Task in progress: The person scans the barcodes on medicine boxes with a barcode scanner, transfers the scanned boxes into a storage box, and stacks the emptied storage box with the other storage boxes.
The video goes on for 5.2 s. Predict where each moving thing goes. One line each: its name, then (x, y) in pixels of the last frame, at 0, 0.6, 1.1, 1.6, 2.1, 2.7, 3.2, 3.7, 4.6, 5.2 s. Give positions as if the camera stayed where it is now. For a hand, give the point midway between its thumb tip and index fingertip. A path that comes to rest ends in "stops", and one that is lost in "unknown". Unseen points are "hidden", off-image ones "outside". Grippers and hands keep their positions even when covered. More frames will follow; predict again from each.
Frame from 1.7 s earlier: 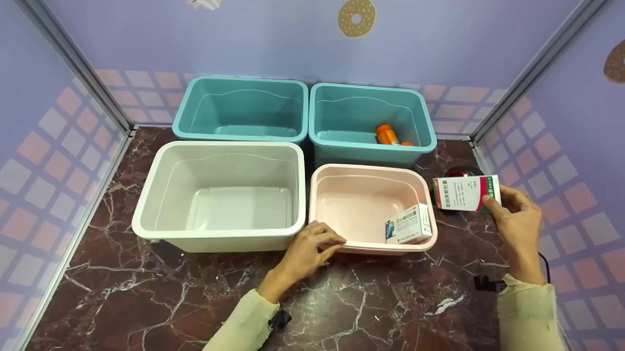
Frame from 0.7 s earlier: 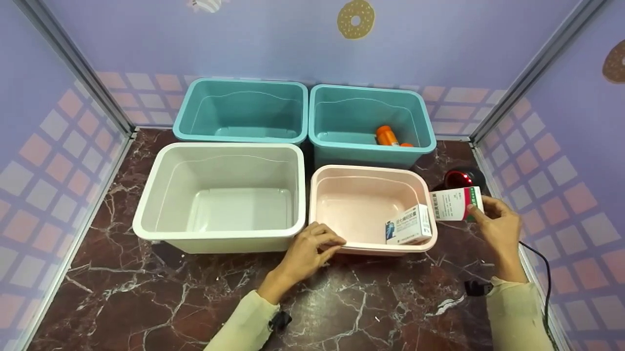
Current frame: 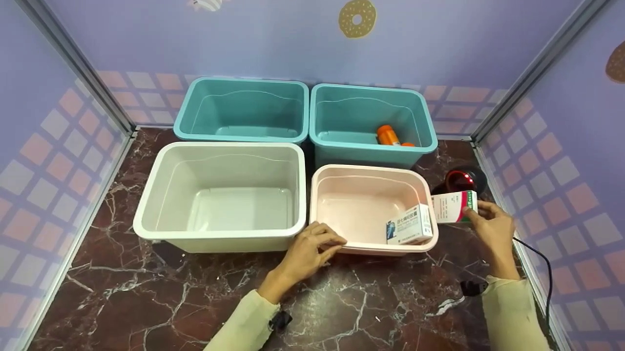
white medicine box with red and green stripe: (453, 207) (453, 207) (450, 209) (449, 206) (454, 204) (462, 193) (466, 181) (456, 171) (422, 147) (397, 141)
right hand: (465, 201) (465, 202) (461, 204) (459, 202) (465, 199) (476, 189) (483, 179) (474, 168) (441, 143) (415, 135)

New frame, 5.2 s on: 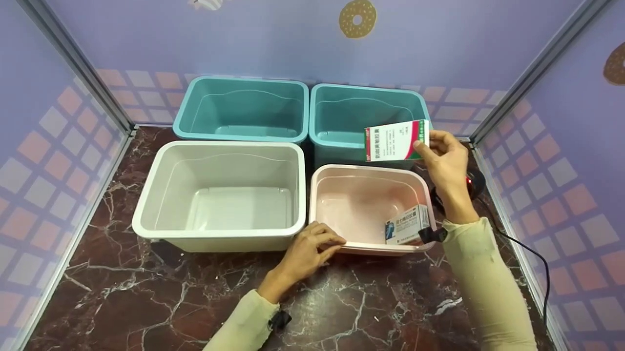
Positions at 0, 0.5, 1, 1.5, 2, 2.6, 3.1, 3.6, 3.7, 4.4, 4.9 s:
white medicine box with red and green stripe: (396, 141) (375, 136) (356, 128) (344, 118) (331, 114) (323, 111) (317, 111) (307, 114) (305, 114) (300, 117) (265, 129)
right hand: (415, 136) (393, 130) (375, 123) (361, 115) (349, 111) (338, 108) (327, 109) (315, 114) (313, 116) (308, 119) (306, 122)

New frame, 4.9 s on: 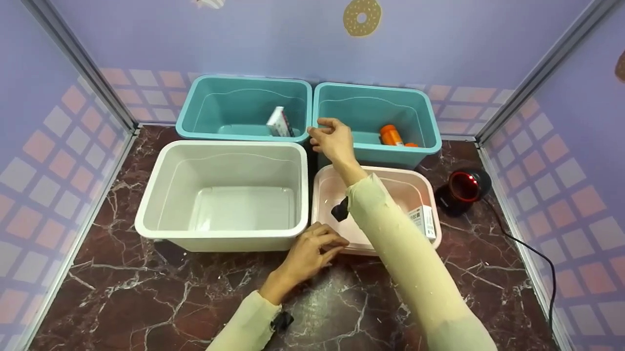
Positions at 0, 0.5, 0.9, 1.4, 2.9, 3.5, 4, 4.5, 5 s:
white medicine box with blue picture: (422, 220) (422, 220) (422, 220) (422, 220) (422, 220) (422, 220) (422, 220) (422, 220) (412, 229)
right hand: (309, 122) (315, 127) (318, 131) (327, 139) (366, 170) (385, 176) (405, 186) (422, 200) (427, 210)

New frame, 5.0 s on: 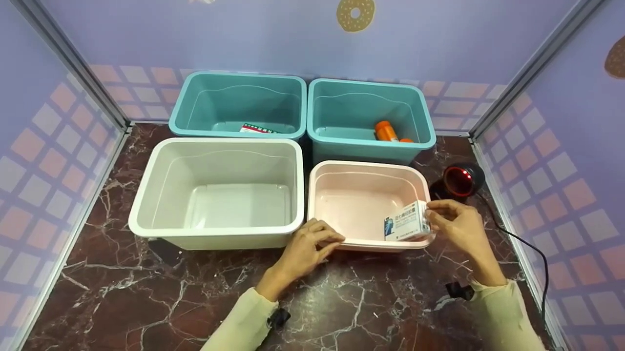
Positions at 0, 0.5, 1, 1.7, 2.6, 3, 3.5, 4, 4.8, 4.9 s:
white medicine box with blue picture: (406, 222) (405, 223) (402, 223) (400, 221) (398, 219) (398, 219) (397, 220) (403, 210) (422, 193) (425, 193)
right hand: (422, 205) (415, 208) (407, 209) (406, 205) (402, 206) (400, 207) (401, 206) (412, 199) (439, 188) (442, 187)

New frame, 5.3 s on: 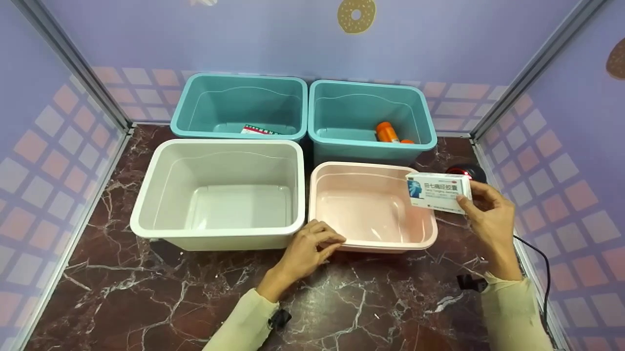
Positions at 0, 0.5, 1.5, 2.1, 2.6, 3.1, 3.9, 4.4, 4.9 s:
white medicine box with blue picture: (438, 192) (456, 190) (463, 198) (458, 204) (455, 203) (450, 202) stops
right hand: (457, 187) (476, 186) (482, 193) (475, 196) (470, 195) (463, 193) (459, 195) stops

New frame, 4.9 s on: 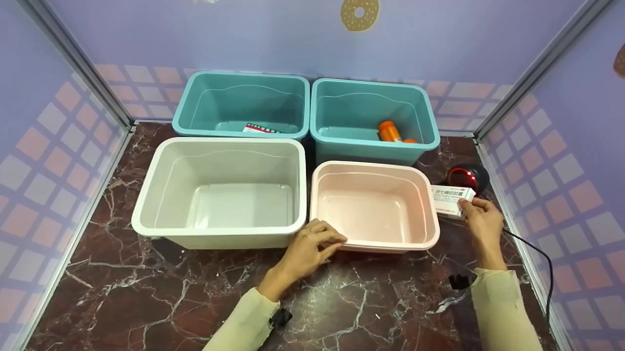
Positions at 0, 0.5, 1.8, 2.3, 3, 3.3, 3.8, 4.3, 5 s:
white medicine box with blue picture: (449, 201) (456, 197) (467, 174) (450, 166) (424, 152) (410, 144) (392, 132) (368, 122) (347, 116)
right hand: (461, 196) (469, 192) (483, 170) (469, 161) (443, 145) (429, 136) (410, 124) (386, 114) (363, 108)

